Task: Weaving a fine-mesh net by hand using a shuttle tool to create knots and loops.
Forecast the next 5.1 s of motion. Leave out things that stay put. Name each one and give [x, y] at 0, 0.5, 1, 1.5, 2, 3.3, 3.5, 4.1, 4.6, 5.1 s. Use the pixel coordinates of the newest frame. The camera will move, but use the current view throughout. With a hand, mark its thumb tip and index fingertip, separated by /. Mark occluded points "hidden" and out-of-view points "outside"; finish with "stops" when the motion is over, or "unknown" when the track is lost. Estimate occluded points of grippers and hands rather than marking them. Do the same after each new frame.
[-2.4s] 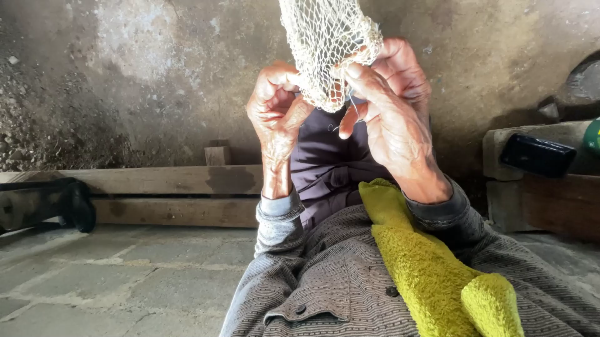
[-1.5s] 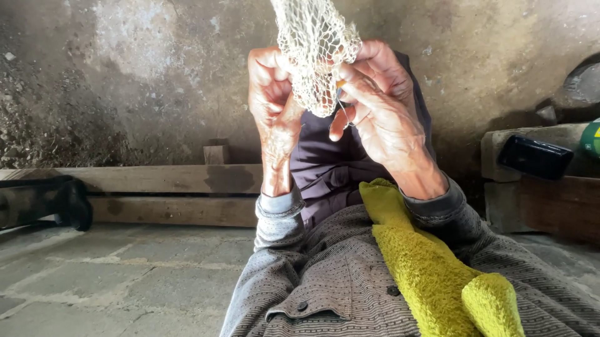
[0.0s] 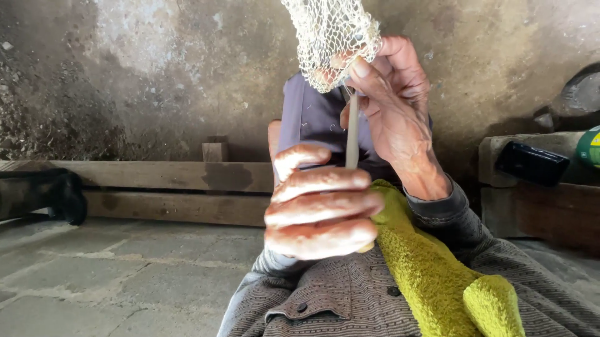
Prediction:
white fine-mesh net: [333, 39] [336, 40] [343, 39] [347, 38] [349, 37] [363, 47] [364, 49] [347, 44] [339, 44] [322, 49]
slim netting shuttle with orange tip: [352, 140] [308, 169] [330, 153] [336, 150] [335, 157] [333, 170] [334, 169] [331, 159] [337, 163] [339, 163]
small flat blue-grey netting tool: hidden hidden hidden hidden hidden [383, 72] [387, 75] [374, 60] [365, 58] hidden
left hand: [372, 236]/[369, 227] [256, 129]/[271, 121] [342, 110]/[333, 105] [367, 112]/[356, 97] [348, 117]/[350, 116] [342, 136]/[341, 134] [346, 135]/[343, 133] [349, 129]/[353, 124] [355, 130]/[359, 122] [360, 128]/[360, 122]
right hand: [357, 67]/[367, 57] [364, 64]/[372, 57] [374, 66]/[380, 56] [376, 65]/[384, 56] [381, 62]/[386, 52] [372, 88]/[400, 59] [379, 101]/[401, 56] [367, 78]/[374, 55] [357, 77]/[365, 52] [348, 91]/[352, 49]

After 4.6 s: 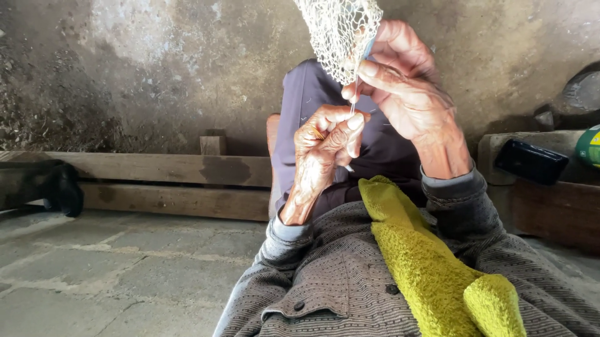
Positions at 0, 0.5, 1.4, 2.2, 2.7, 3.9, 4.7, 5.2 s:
white fine-mesh net: [341, 33] [323, 38] [344, 33] [346, 33] [349, 34] [360, 35] [351, 29] [327, 23]
slim netting shuttle with orange tip: [337, 157] [339, 157] [330, 151] [327, 147] [324, 139] [338, 152] [342, 151] [348, 148]
left hand: [356, 123]/[360, 115] [361, 121]/[361, 115] [343, 119]/[347, 113] [330, 108]/[340, 108] [320, 101]/[329, 104] [312, 95]/[325, 97] [353, 107]/[348, 101] [362, 110]/[353, 105]
right hand: [360, 68]/[368, 42] [350, 82]/[355, 39] [368, 75]/[370, 80] [371, 73]/[372, 80] [373, 73]/[374, 71] [380, 63]/[385, 63] [376, 81]/[377, 82] [358, 60]/[361, 64]

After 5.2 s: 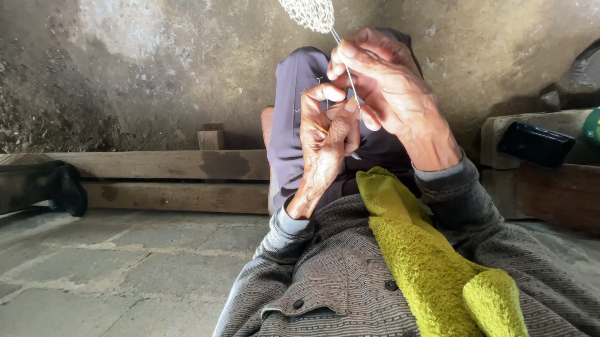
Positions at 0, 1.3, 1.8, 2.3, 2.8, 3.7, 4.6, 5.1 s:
white fine-mesh net: [309, 13] [302, 19] [317, 15] [324, 13] [325, 11] [326, 7] outside outside
slim netting shuttle with orange tip: [337, 145] hidden hidden hidden [327, 137] hidden hidden [324, 44]
left hand: [351, 105]/[341, 100] [336, 94]/[332, 80] [335, 96]/[329, 82] [339, 95]/[336, 88] [308, 76]/[300, 69] [350, 80]/[340, 67] [378, 37]/[395, 15] [380, 41]/[383, 28]
right hand: [345, 51]/[348, 55] [337, 62]/[333, 56] [349, 57]/[344, 48] [353, 60]/[342, 55] [363, 60]/[351, 52] [360, 64]/[351, 60] [388, 39]/[389, 37] [383, 52]/[384, 44]

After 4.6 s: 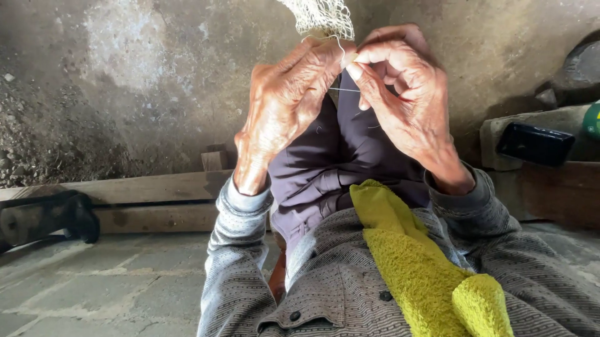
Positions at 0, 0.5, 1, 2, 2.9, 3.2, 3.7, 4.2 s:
white fine-mesh net: [321, 16] [320, 17] [304, 22] [307, 23] [310, 18] [313, 17] [308, 16] [304, 20]
left hand: [341, 68]/[353, 48] [345, 70]/[346, 58] [345, 73]/[346, 57] [333, 65]/[329, 58] [324, 57]/[324, 53] [318, 55]/[328, 54] [320, 55]/[324, 61] [335, 63]/[341, 61]
right hand: [354, 67]/[354, 65] [350, 79]/[350, 72] [350, 77]/[354, 74] [355, 64]/[350, 62] [353, 52]/[350, 54] [353, 55]/[348, 54] [346, 53]/[343, 51] [350, 72]/[352, 63]

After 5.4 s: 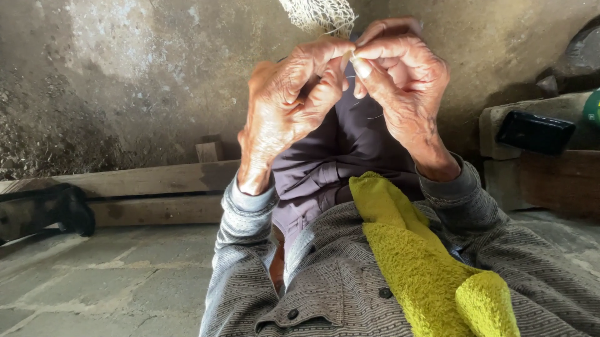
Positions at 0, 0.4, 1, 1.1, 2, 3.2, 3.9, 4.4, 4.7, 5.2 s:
white fine-mesh net: [319, 14] [313, 25] [304, 42] [303, 42] [312, 54] [312, 34] [311, 15] outside outside [259, 6]
slim netting shuttle with orange tip: hidden hidden hidden hidden hidden hidden hidden hidden [301, 155] [309, 123]
left hand: [343, 68]/[345, 46] [333, 81]/[332, 67] [330, 102]/[327, 92] [327, 103]/[328, 90] [333, 109]/[334, 106] [335, 111]/[342, 101] [347, 144]/[350, 127] [337, 136]/[344, 118] [304, 101]/[333, 81] [275, 50]/[280, 44]
right hand: [361, 63]/[360, 56] [348, 67]/[351, 62] [340, 80]/[340, 79] [340, 83]/[339, 80] [346, 98]/[347, 95] [352, 119]/[349, 112] [356, 38]/[359, 23] outside [410, 1]/outside [381, 53]/[340, 39]

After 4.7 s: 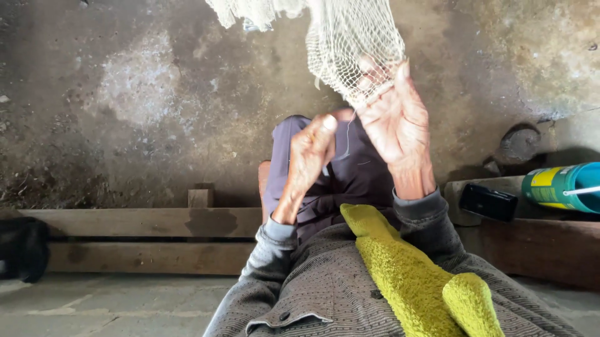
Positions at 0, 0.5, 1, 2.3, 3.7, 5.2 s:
white fine-mesh net: [352, 45] [313, 61] [343, 60] [343, 87] [331, 88] [339, 88]
slim netting shuttle with orange tip: [322, 165] [332, 140] [320, 162] hidden [312, 124] [322, 143]
small flat blue-grey netting tool: hidden hidden [365, 96] [364, 114] hidden [350, 115]
left hand: [333, 121]/[350, 115] [318, 87]/[322, 84] [328, 120]/[342, 118] [359, 167]/[363, 156] [313, 95]/[293, 115] [315, 89]/[324, 87]
right hand: [404, 68]/[390, 58] [385, 98]/[358, 88] [384, 77]/[372, 65] [361, 72]/[396, 38] [346, 97]/[353, 80] [359, 98]/[361, 84]

